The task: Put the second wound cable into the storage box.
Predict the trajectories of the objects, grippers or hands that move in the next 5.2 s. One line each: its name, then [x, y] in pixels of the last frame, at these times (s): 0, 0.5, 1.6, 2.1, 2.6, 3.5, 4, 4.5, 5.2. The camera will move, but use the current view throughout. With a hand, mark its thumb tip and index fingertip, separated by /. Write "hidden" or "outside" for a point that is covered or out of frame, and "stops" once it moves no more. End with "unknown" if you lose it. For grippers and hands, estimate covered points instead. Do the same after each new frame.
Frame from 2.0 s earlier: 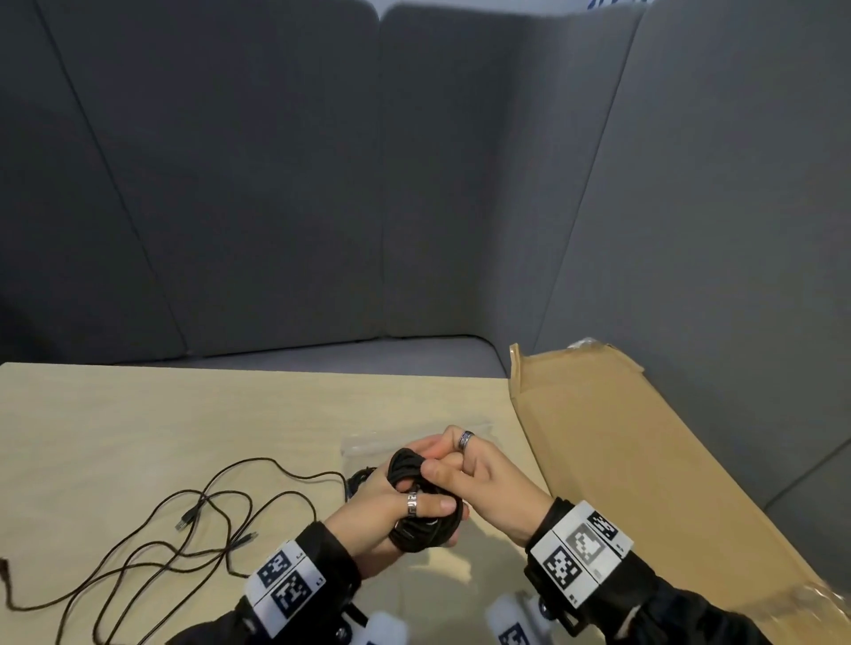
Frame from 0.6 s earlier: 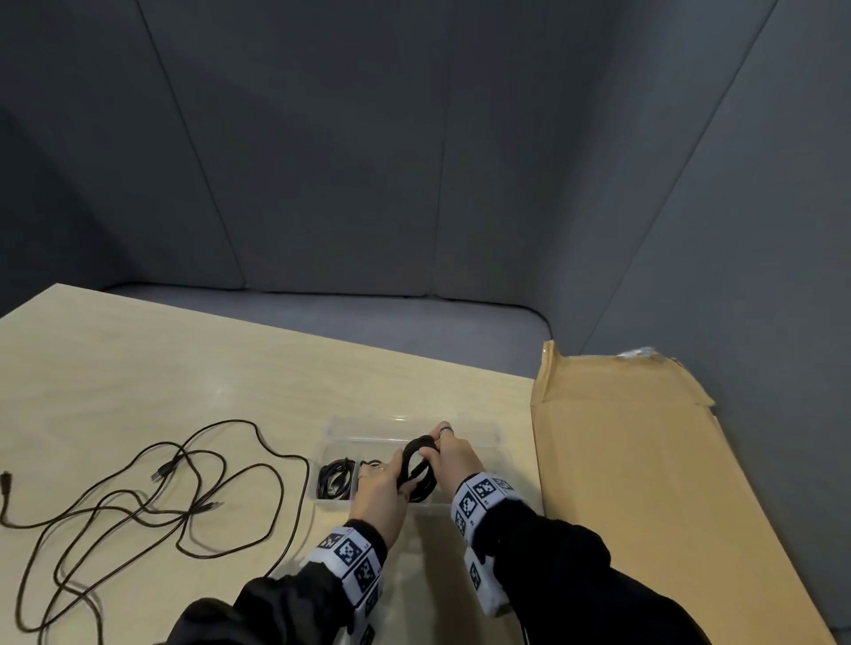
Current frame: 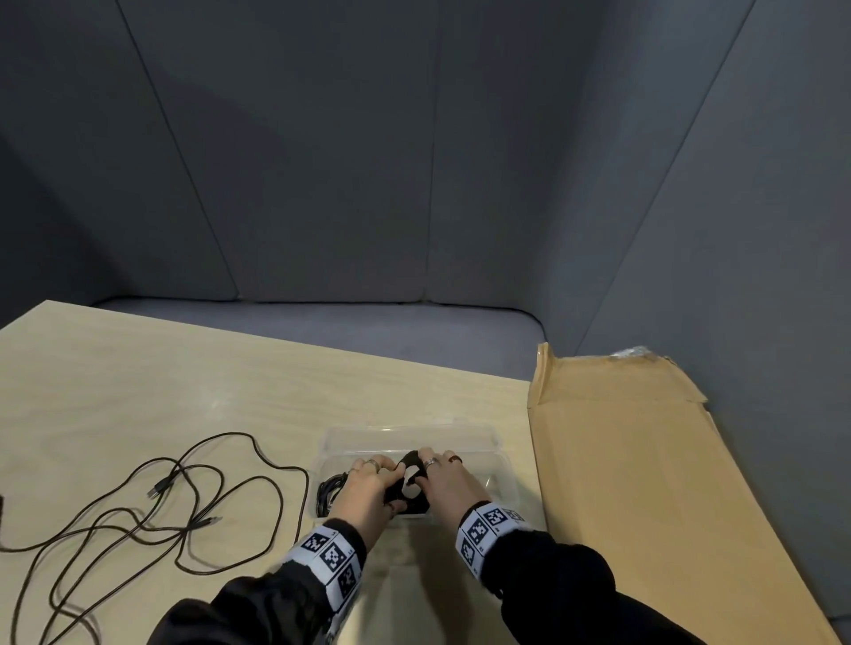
black USB cable: [183, 485] [183, 485] [183, 485] [183, 485] [183, 485] [183, 485] [233, 487] [308, 495] [430, 577]
left hand: [403, 496]/[408, 458] [402, 497]/[409, 458] [381, 531]/[397, 490] [364, 586]/[392, 532] [394, 544]/[409, 519] [258, 574]/[252, 534] [212, 579]/[216, 579] [172, 533]/[141, 556] [347, 543]/[353, 550]
right hand: [422, 469]/[424, 455] [424, 468]/[421, 454] [421, 474]/[421, 469] [431, 468]/[428, 466] [437, 517]/[426, 503] [396, 507]/[414, 497] [242, 507]/[241, 520] [449, 432]/[426, 443] [482, 548]/[501, 489]

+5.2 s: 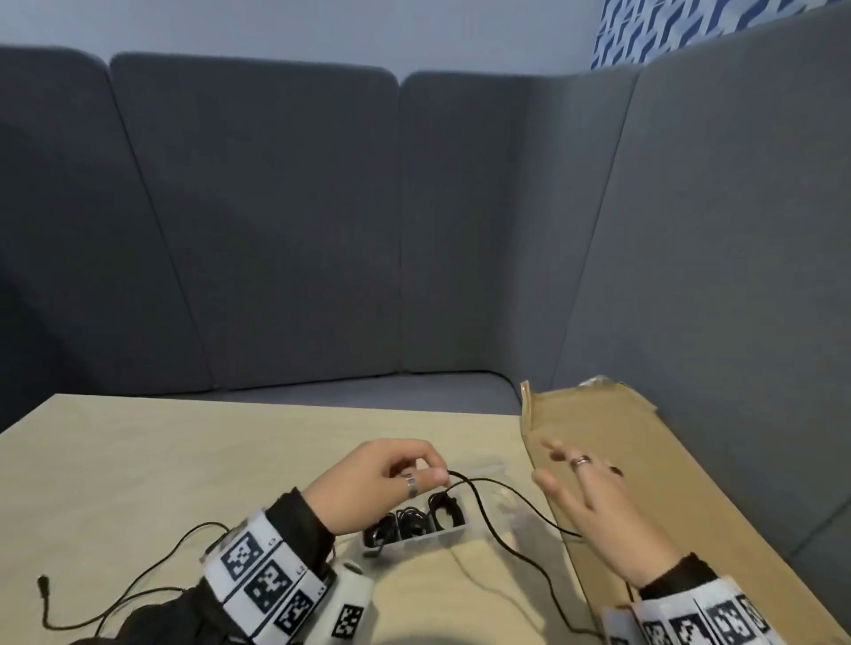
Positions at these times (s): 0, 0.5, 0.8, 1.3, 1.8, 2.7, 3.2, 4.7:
black USB cable: [492, 525] [515, 436] [470, 445] [482, 461] [497, 447] [467, 457] [483, 383] [441, 354]
left hand: [451, 474]/[449, 487] [459, 505]/[444, 534] [417, 389]/[442, 377] [431, 448]/[441, 472] [443, 431]/[456, 457] [421, 348]/[424, 315] [480, 418]/[495, 447] [434, 302]/[467, 288]
right hand: [531, 473]/[530, 452] [589, 397]/[583, 422] [501, 524]/[508, 546] [581, 465]/[540, 452] [560, 451]/[554, 459] [523, 546]/[519, 559] [561, 325]/[570, 333] [514, 446]/[500, 488]

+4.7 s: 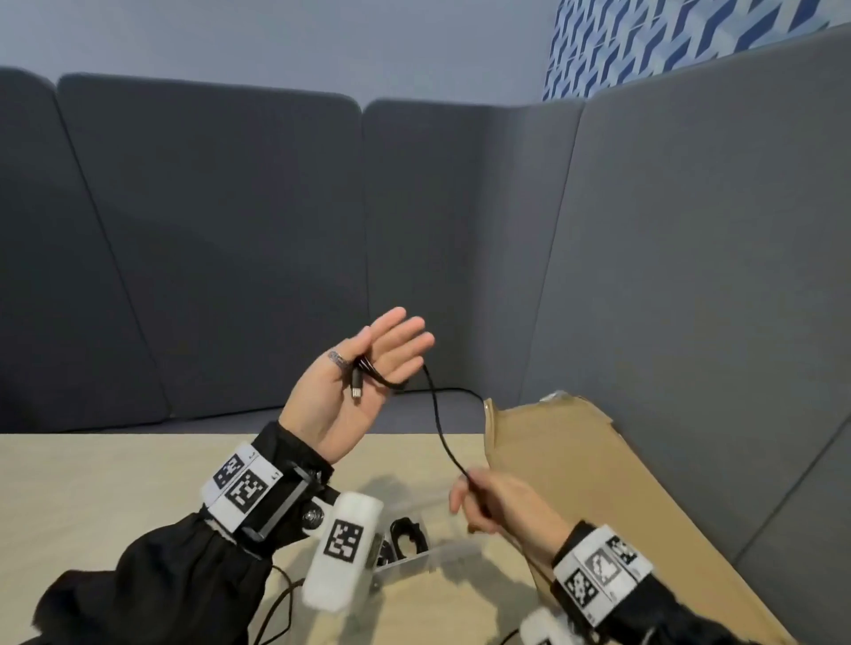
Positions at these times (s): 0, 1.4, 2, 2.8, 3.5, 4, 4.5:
black USB cable: [392, 379] [374, 438] [411, 409] [377, 372] [366, 369] [396, 412] [418, 474]
left hand: [375, 330]/[409, 315] [393, 457]/[395, 484] [438, 415]/[433, 389] [396, 377]/[399, 349] [386, 368]/[400, 361] [410, 388]/[423, 386] [443, 437]/[446, 482]
right hand: [464, 469]/[450, 513] [532, 347]/[548, 354] [446, 507]/[451, 500] [460, 484]/[465, 526] [431, 525]/[441, 530] [460, 479]/[469, 502] [468, 427]/[464, 436]

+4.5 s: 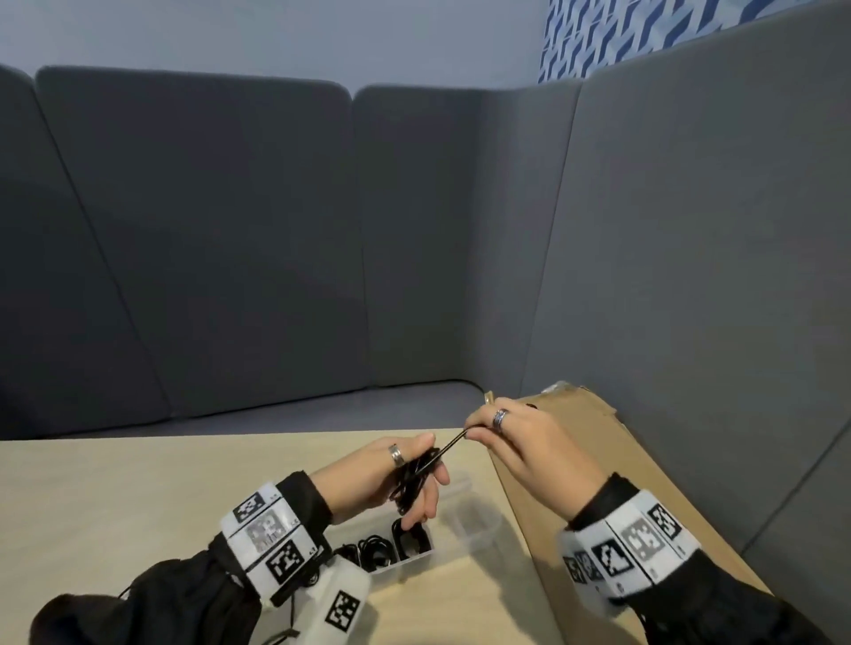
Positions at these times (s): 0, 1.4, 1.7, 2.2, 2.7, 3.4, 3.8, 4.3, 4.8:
black USB cable: [416, 479] [444, 486] [444, 496] [441, 502] [429, 489] [428, 507] [440, 458] [437, 442] [418, 482]
left hand: [441, 440]/[446, 485] [454, 481]/[452, 483] [448, 463]/[462, 479] [463, 496]/[453, 486] [428, 476]/[443, 455] [423, 458]/[416, 478] [422, 418]/[427, 443] [427, 414]/[429, 430] [435, 462]/[419, 456]
right hand: [468, 428]/[463, 437] [472, 457]/[466, 480] [475, 445]/[456, 484] [454, 452]/[457, 501] [438, 449]/[452, 495] [483, 434]/[480, 432] [456, 435]/[444, 428] [448, 454]/[462, 443] [463, 486]/[426, 467]

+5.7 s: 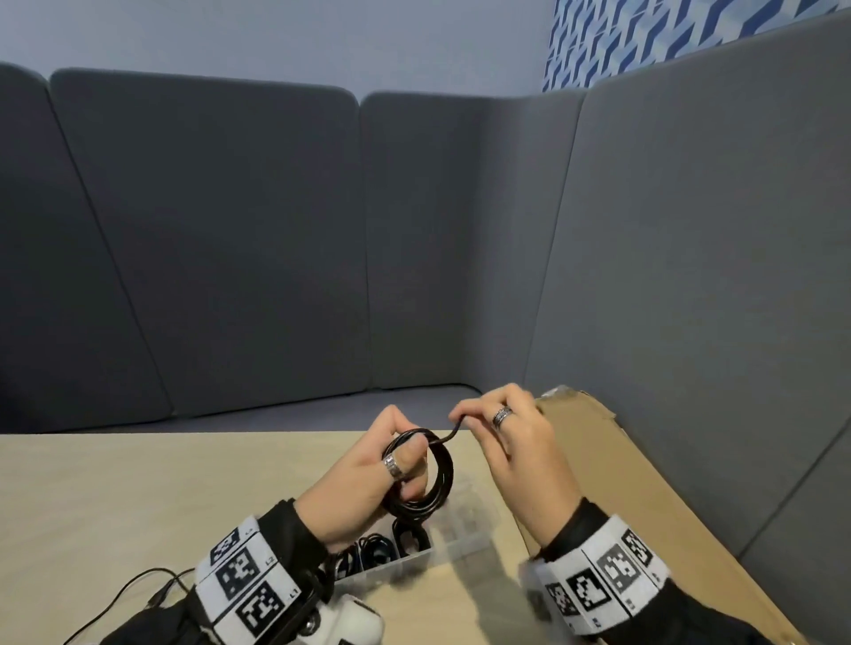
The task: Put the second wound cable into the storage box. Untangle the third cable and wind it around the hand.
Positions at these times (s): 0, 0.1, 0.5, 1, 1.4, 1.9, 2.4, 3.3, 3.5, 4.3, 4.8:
black USB cable: [419, 473] [422, 471] [429, 462] [418, 463] [418, 493] [447, 493] [441, 528] [443, 531] [435, 533] stops
black USB cable: [144, 589] [144, 589] [144, 589] [144, 589] [144, 589] [144, 589] [144, 589] [144, 589] [144, 589] [337, 473] [435, 472]
left hand: [434, 437]/[410, 450] [425, 422]/[412, 442] [421, 412]/[414, 433] [456, 511]/[438, 439] [449, 532]/[441, 474] [445, 535]/[427, 495] [401, 555]/[424, 527] [328, 537]/[348, 509] [257, 634]/[268, 594] [320, 515]/[286, 537] [301, 483]/[288, 510]
right hand: [464, 417]/[448, 420] [456, 420]/[440, 420] [432, 425]/[416, 437] [424, 456]/[406, 466] [425, 500]/[423, 482] [458, 476]/[451, 475] [448, 510]/[443, 506] [446, 507]/[448, 518] [434, 503]/[428, 508] [398, 451]/[406, 480] [598, 452]/[597, 469]

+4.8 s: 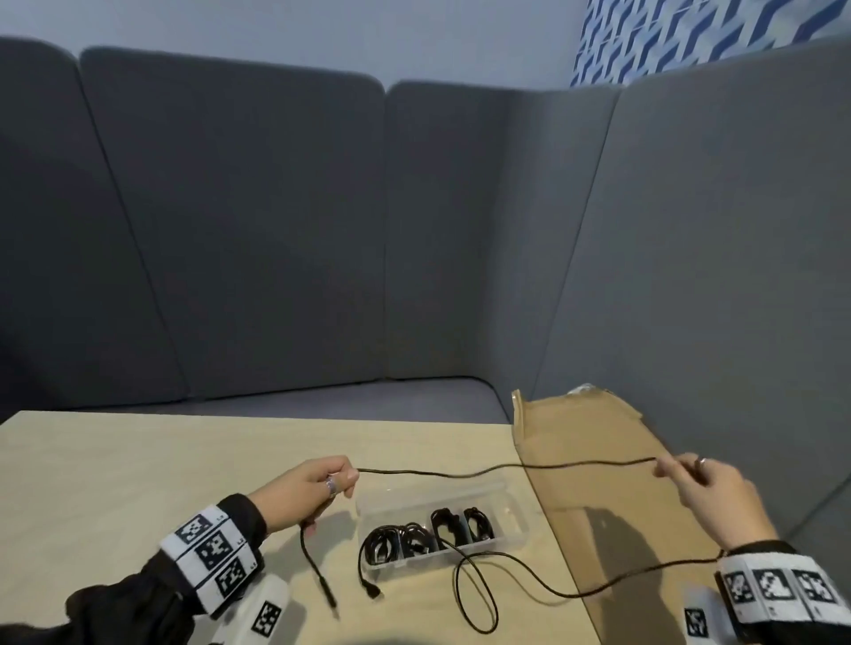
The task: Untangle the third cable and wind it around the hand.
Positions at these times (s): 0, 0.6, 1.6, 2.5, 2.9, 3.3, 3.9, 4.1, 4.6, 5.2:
black USB cable: [499, 467] [473, 432] [439, 474] [483, 494] [489, 407] [426, 478] [468, 442] [421, 405] [439, 427] [419, 408]
left hand: [359, 471]/[348, 498] [426, 465]/[442, 477] [410, 360]/[448, 359] [448, 422]/[440, 429] [459, 438]/[473, 477] [429, 394]/[448, 371] [467, 471]/[481, 509] [441, 356]/[481, 365] [425, 376]/[433, 344] [360, 300]/[357, 277]
right hand: [650, 453]/[646, 470] [525, 412]/[520, 452] [432, 512]/[456, 511] [499, 554]/[485, 569] [524, 432]/[546, 443] [462, 534]/[450, 569] [504, 416]/[516, 421] [470, 440]/[462, 442] [470, 494]/[461, 494] [516, 492]/[502, 516]

